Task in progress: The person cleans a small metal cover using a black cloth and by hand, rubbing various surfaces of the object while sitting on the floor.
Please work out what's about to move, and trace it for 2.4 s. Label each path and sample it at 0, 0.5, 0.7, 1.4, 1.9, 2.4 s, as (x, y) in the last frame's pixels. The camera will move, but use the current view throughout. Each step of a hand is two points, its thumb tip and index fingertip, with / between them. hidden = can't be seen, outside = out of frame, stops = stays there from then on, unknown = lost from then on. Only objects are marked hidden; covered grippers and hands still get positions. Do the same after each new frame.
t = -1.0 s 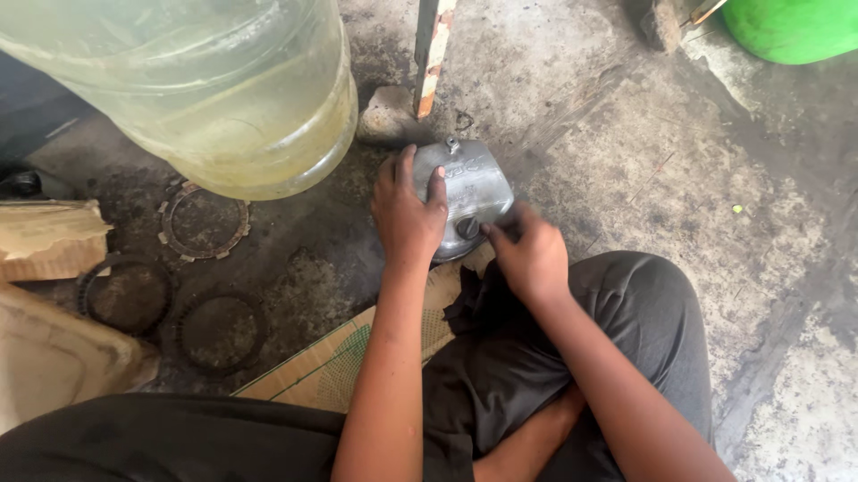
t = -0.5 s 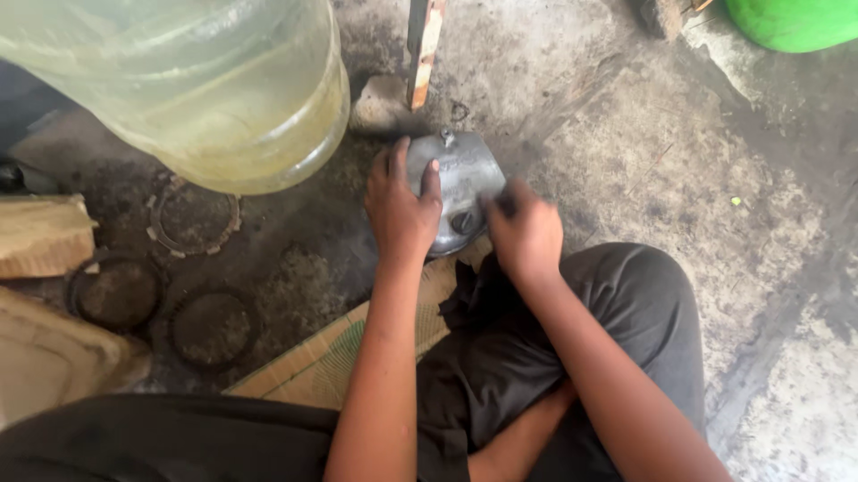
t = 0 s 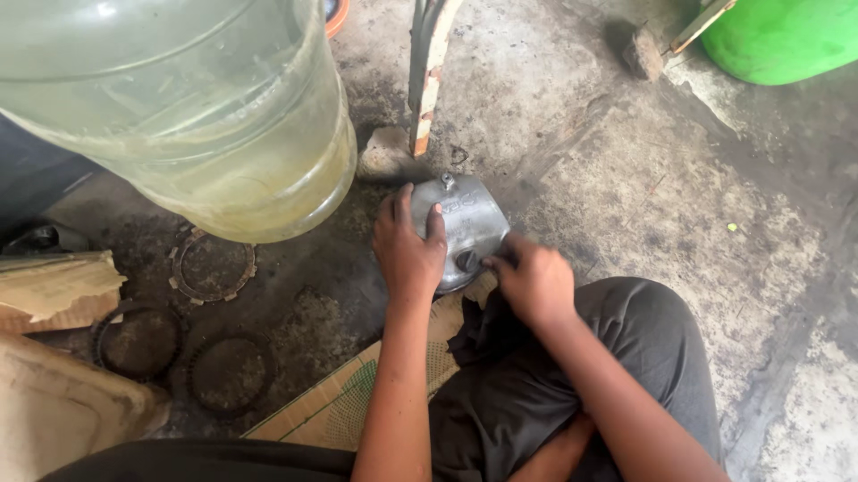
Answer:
small dark scrubbing cloth: (505, 253) (499, 237) (498, 227) (506, 234) (508, 221) (502, 226)
right hand: (484, 260)/(501, 255) (480, 242)/(500, 238) (481, 233)/(504, 220) (480, 237)/(505, 226) (486, 220)/(511, 207) (481, 234)/(497, 221)

